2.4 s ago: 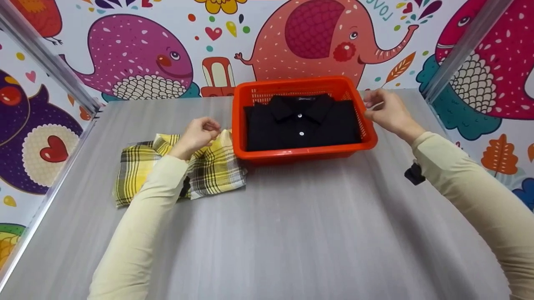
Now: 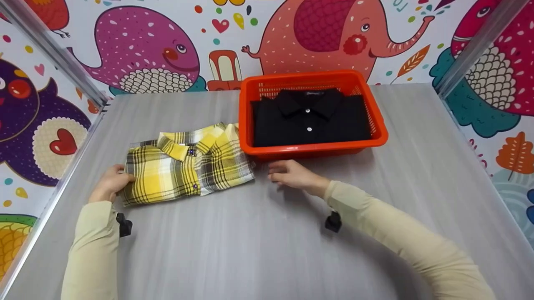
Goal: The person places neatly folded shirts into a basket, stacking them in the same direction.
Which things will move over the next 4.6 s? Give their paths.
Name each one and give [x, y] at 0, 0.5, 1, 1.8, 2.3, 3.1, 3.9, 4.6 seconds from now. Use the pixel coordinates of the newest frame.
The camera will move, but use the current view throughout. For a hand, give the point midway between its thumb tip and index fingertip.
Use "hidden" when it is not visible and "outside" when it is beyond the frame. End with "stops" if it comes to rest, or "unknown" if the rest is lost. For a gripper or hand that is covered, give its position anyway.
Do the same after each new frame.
folded yellow plaid shirt: hidden [188, 167] [188, 171] [189, 184] [188, 186] [195, 207] [227, 217] [278, 213]
right hand: [268, 177] [253, 176] [245, 175] [239, 182] [233, 178] [247, 195] [287, 201] [340, 201]

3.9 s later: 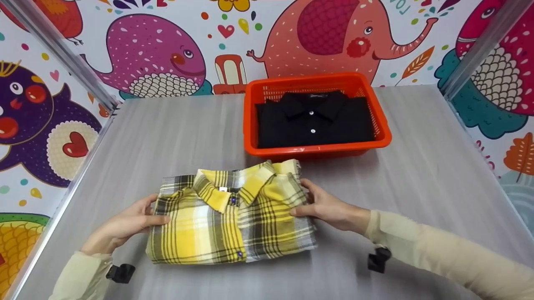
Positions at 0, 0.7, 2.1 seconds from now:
folded yellow plaid shirt: [232, 217] [282, 213] hidden
left hand: [169, 210] [207, 205] unknown
right hand: [290, 202] [343, 201] unknown

